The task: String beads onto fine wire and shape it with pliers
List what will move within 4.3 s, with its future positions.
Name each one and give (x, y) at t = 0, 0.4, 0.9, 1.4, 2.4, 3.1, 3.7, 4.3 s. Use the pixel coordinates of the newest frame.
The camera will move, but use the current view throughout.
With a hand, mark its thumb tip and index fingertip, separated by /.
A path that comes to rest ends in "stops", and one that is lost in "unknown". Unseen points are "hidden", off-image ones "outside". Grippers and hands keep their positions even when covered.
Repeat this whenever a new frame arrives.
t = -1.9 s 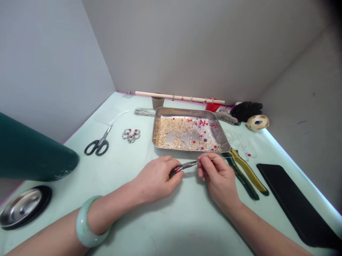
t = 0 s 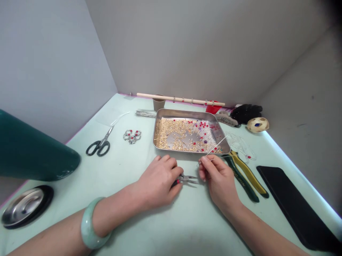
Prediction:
small needle-nose pliers with black and red handles: (185, 179) (184, 186) (184, 186) (184, 186) (184, 186) (184, 186) (184, 186) hidden
fine silver wire piece: (200, 163) (192, 170) (189, 173) (188, 178) (191, 179) (190, 177) (190, 176) (188, 172)
left hand: (183, 183)/(182, 178) (190, 177)/(189, 175) (192, 173)/(190, 181) (195, 177)/(190, 190) (194, 185)/(193, 187) (183, 175)/(187, 178) (189, 180)/(188, 183) (194, 176)/(188, 183)
right hand: (202, 158)/(201, 164) (194, 164)/(194, 172) (194, 170)/(192, 179) (189, 171)/(190, 178) (194, 169)/(194, 179) (197, 183)/(195, 183) (195, 170)/(194, 174) (189, 169)/(190, 176)

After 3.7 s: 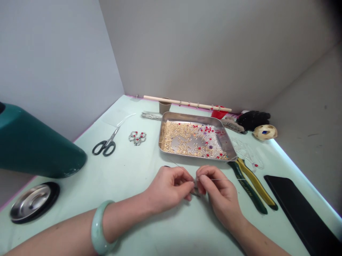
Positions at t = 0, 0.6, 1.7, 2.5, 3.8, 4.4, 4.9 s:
small needle-nose pliers with black and red handles: (194, 191) hidden hidden (183, 191) (191, 172) stops
fine silver wire piece: (196, 181) (194, 178) (193, 179) (199, 171) (205, 169) stops
left hand: (195, 185)/(194, 189) (201, 181)/(193, 189) (195, 177)/(192, 188) (172, 195)/(178, 187) (188, 177)/(184, 175) (189, 177)/(189, 178) (188, 177)/(189, 181)
right hand: (201, 176)/(200, 180) (195, 175)/(195, 182) (194, 173)/(195, 181) (202, 165)/(201, 174) (208, 162)/(204, 167) stops

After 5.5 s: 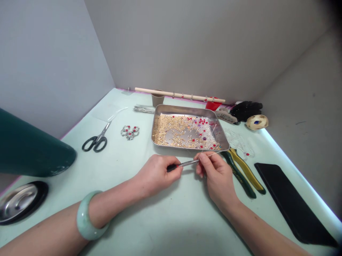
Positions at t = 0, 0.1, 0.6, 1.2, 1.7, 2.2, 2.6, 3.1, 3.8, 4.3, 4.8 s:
small needle-nose pliers with black and red handles: (184, 164) (184, 164) (182, 181) (183, 188) stops
fine silver wire piece: (198, 160) (198, 160) (197, 160) (185, 171) (183, 167) (183, 170) (185, 169) (185, 169) (194, 196) (192, 188) (183, 166)
left hand: (180, 168)/(181, 173) (180, 168)/(181, 173) (179, 185)/(181, 178) (188, 175)/(186, 182) (189, 170)/(186, 181) (187, 178)/(183, 187) (188, 172)/(185, 183) (189, 170)/(184, 182) (192, 203)/(187, 219) (190, 194)/(188, 208) (186, 173)/(186, 182)
right hand: (200, 154)/(197, 159) (200, 154)/(197, 159) (201, 155)/(198, 159) (189, 167)/(188, 173) (190, 166)/(188, 172) (188, 169)/(187, 177) (191, 166)/(189, 174) (192, 169)/(187, 172) (191, 178)/(190, 182) (197, 171)/(196, 177) (191, 165)/(185, 165)

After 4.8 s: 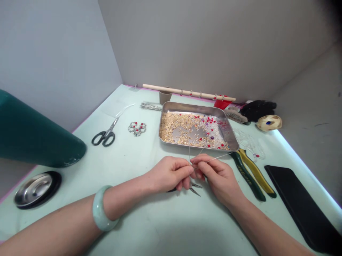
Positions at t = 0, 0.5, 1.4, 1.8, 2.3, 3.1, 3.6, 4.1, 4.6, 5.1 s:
fine silver wire piece: (191, 164) (194, 166) (190, 171) (192, 173) (196, 171) (193, 167) (193, 169) (194, 170) (192, 168) (191, 166)
left hand: (194, 171)/(194, 181) (197, 165)/(198, 181) (189, 179)/(185, 190) (189, 182)/(189, 190) (198, 172)/(195, 182) (199, 172)/(192, 178) (197, 171)/(193, 179) (200, 172)/(193, 176) (198, 172)/(190, 172) (199, 172)/(190, 173)
right hand: (198, 164)/(192, 164) (200, 164)/(198, 170) (193, 167)/(193, 175) (192, 167)/(192, 172) (196, 162)/(199, 167) (196, 163)/(196, 172) (197, 164)/(198, 174) (198, 164)/(198, 172) (194, 164)/(195, 171) (194, 164)/(195, 171)

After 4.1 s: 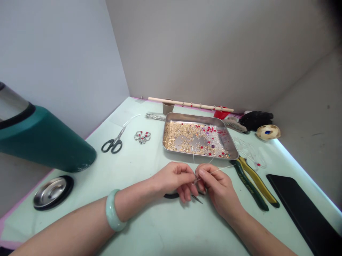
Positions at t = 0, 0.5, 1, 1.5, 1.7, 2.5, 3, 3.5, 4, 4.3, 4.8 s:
fine silver wire piece: (196, 176) (194, 174) (193, 173) stops
left hand: (201, 178)/(195, 182) (200, 177)/(192, 178) (200, 177)/(192, 179) (198, 171)/(191, 173) (200, 173)/(192, 177) (195, 166)/(192, 173) (195, 169)/(189, 176) (194, 171)/(192, 177) (197, 177)/(195, 181) (198, 175)/(193, 180) (194, 170)/(193, 179)
right hand: (199, 170)/(199, 178) (195, 170)/(197, 178) (195, 170)/(197, 178) (196, 169)/(197, 176) (195, 169)/(197, 174) (192, 171)/(192, 178) (191, 173)/(192, 183) (195, 168)/(195, 168) (195, 169)/(197, 175) stops

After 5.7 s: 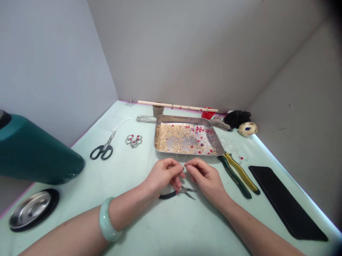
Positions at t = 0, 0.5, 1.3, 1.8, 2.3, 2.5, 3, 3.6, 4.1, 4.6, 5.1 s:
fine silver wire piece: (184, 166) (178, 161) (179, 160) (182, 164) (184, 166) (184, 167) (184, 167) (183, 166) (183, 167) (184, 166) (183, 162)
left hand: (186, 165)/(182, 172) (180, 162)/(176, 169) (178, 162)/(176, 169) (182, 166)/(178, 171) (185, 166)/(180, 172) (186, 167)/(180, 173) (186, 166)/(180, 173) (185, 167)/(180, 174) (185, 168)/(179, 174) (185, 165)/(181, 172) (183, 162)/(181, 168)
right hand: (189, 165)/(187, 169) (193, 144)/(188, 147) (189, 135)/(190, 135) (201, 133)/(199, 132) (201, 133)/(199, 132) (201, 134)/(199, 132) (202, 134)/(199, 133) (201, 135)/(199, 133) (200, 135)/(199, 133) (202, 136)/(198, 132) (191, 151)/(187, 149)

